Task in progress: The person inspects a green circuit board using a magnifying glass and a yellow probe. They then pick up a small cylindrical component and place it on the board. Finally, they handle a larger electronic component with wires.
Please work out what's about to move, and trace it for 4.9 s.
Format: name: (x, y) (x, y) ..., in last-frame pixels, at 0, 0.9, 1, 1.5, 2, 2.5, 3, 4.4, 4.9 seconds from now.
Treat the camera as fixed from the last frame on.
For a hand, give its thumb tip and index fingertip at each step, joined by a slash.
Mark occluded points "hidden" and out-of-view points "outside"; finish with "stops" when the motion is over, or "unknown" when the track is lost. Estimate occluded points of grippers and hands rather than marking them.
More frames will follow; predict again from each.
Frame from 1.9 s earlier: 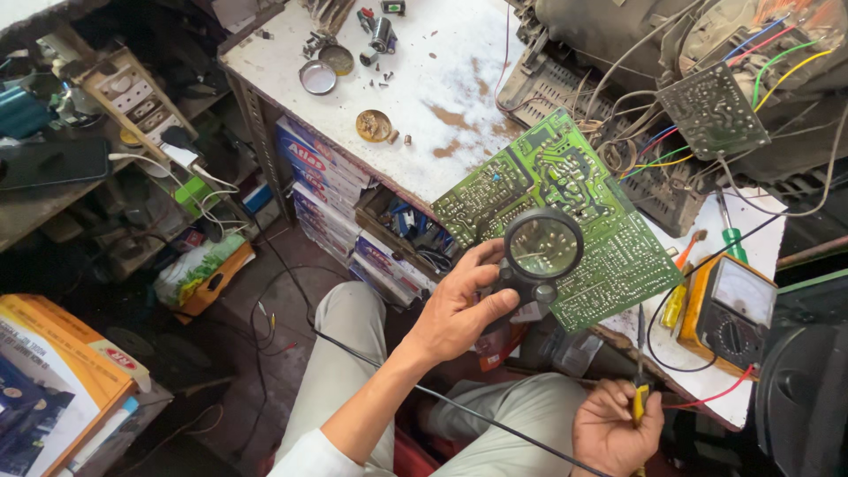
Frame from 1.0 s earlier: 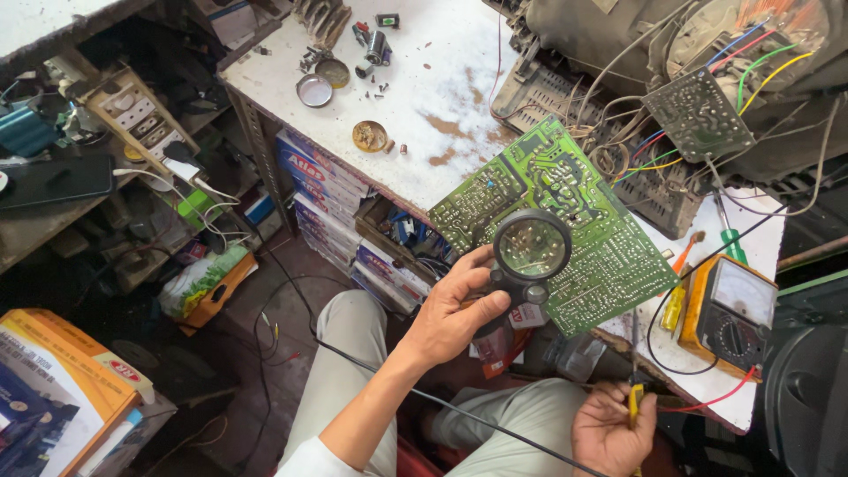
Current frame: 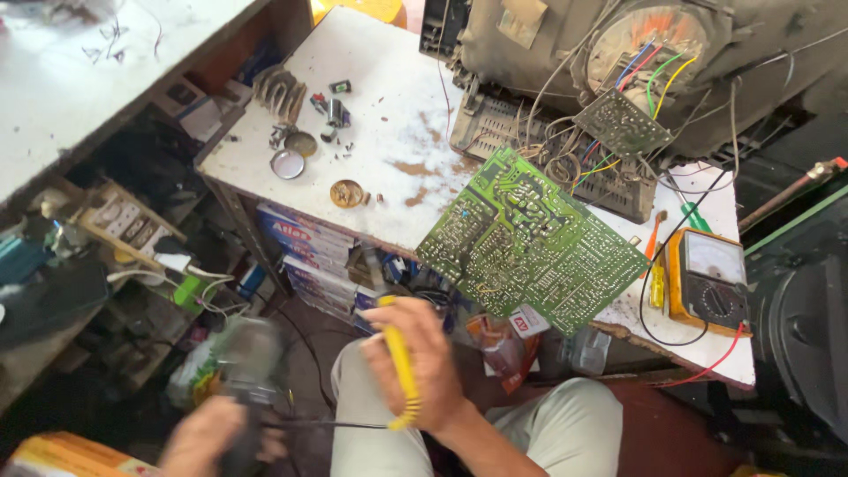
black magnifying glass: (246, 384) (182, 350) (166, 372) (202, 390) (238, 363) (286, 328) (406, 135) (410, 141) (410, 141)
yellow soldering iron: (395, 338) (266, 190) (254, 181) (270, 143) (228, 142) (249, 152) stops
large green circuit board: (530, 241) (530, 241) (530, 241) (530, 241) (530, 241) (530, 241) (530, 241) (534, 270) (505, 290)
left hand: (235, 418)/(261, 410) (195, 356)/(211, 342) (194, 361)/(218, 356) (205, 399)/(234, 398) unknown
right hand: (373, 342)/(375, 316) (247, 226)/(255, 198) (235, 211)/(247, 178) (274, 169)/(269, 141) (235, 178)/(230, 143) (461, 391)/(462, 383) (579, 386)/(581, 379) (642, 352)/(628, 327) (531, 336)/(527, 318)

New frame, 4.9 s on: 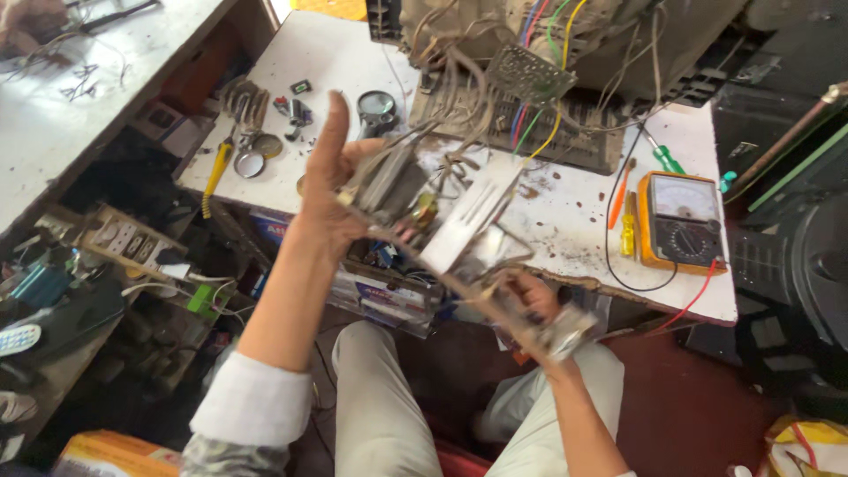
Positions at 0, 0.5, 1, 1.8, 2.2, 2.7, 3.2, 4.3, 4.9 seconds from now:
large green circuit board: (457, 252) (473, 253) (512, 265) (533, 256) (515, 266) (486, 235) (491, 229) (478, 213) (473, 212)
black cable: hidden hidden hidden (451, 274) (440, 202) (415, 213) (425, 209) (407, 209) (407, 209)
left hand: (325, 101)/(406, 158) (358, 144)/(395, 181) (425, 214)/(438, 235) (451, 283)/(451, 295) (414, 191)/(419, 204) (404, 206)/(406, 194) (464, 150)/(461, 148) (364, 204)/(373, 208) (425, 322)/(430, 320)
right hand: (502, 296)/(498, 280) (600, 357)/(579, 311) (529, 319)/(598, 234) (563, 302)/(590, 199) (537, 314)/(563, 211) (458, 279)/(488, 230) (463, 273)/(490, 229) (456, 267)/(479, 214) (461, 310)/(464, 298)

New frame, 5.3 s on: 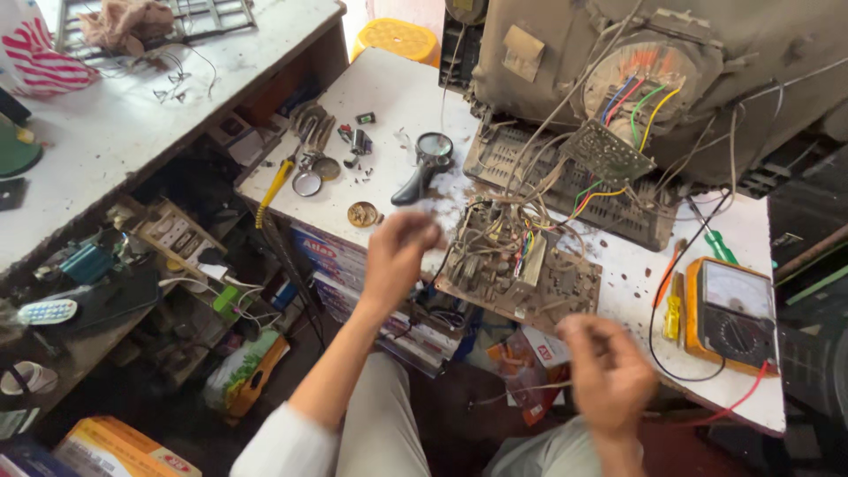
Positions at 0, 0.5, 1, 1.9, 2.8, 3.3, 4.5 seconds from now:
left hand: (435, 234)/(437, 229) (528, 194)/(532, 193) (536, 196)/(536, 195) (416, 286)/(419, 281) (405, 335)/(408, 329) (390, 337)/(392, 331) (386, 339)/(382, 325)
right hand: (574, 325)/(573, 319) (577, 213)/(575, 207) (543, 205)/(546, 199) (539, 225)/(540, 219) (533, 220)/(535, 215) (539, 219)/(534, 217) (539, 231)/(529, 228)

